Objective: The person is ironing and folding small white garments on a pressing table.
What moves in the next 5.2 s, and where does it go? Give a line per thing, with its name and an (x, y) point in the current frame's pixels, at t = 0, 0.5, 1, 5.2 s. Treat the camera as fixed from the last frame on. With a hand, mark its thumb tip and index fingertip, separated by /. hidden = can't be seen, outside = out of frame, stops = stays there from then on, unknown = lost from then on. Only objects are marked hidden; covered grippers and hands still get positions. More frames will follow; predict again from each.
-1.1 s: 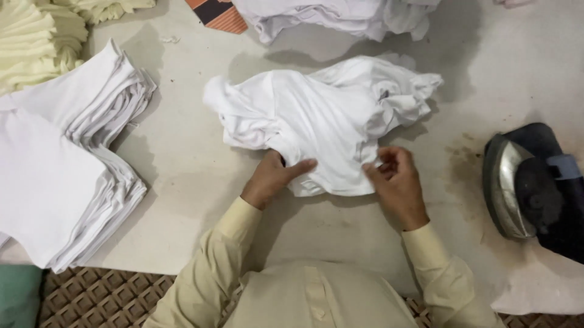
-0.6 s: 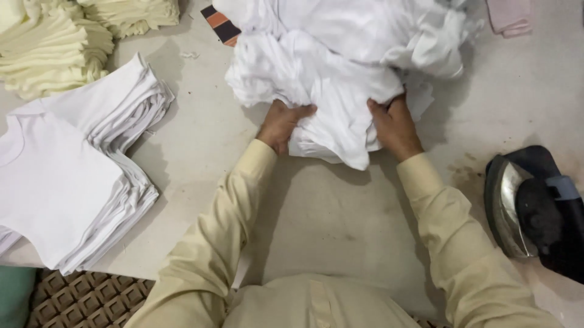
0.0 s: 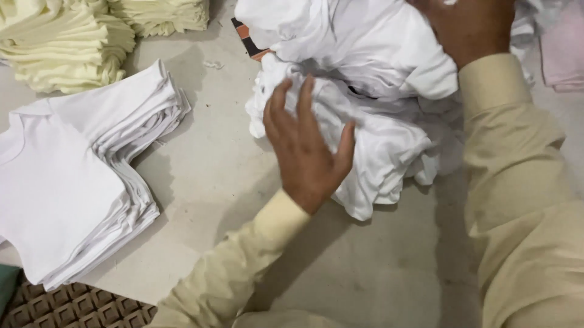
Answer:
large heap of white garments: (392, 64) (381, 49) hidden (371, 75)
left hand: (349, 112)/(301, 74) (348, 61)/outside (339, 59)/(315, 35) (374, 177)/(362, 136)

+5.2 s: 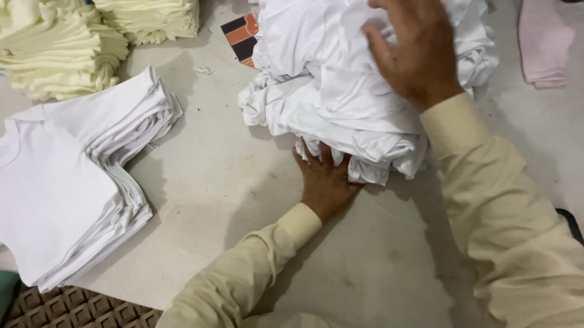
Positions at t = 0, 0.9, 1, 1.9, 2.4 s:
single small white garment: hidden (253, 294) (261, 298) outside outside
left hand: (368, 182)/(355, 142) (249, 289)/(252, 269) (225, 313)/(228, 300) outside (208, 324)/outside
right hand: (368, 24)/(375, 8) (268, 268)/(268, 260) (335, 302)/(352, 310) outside outside

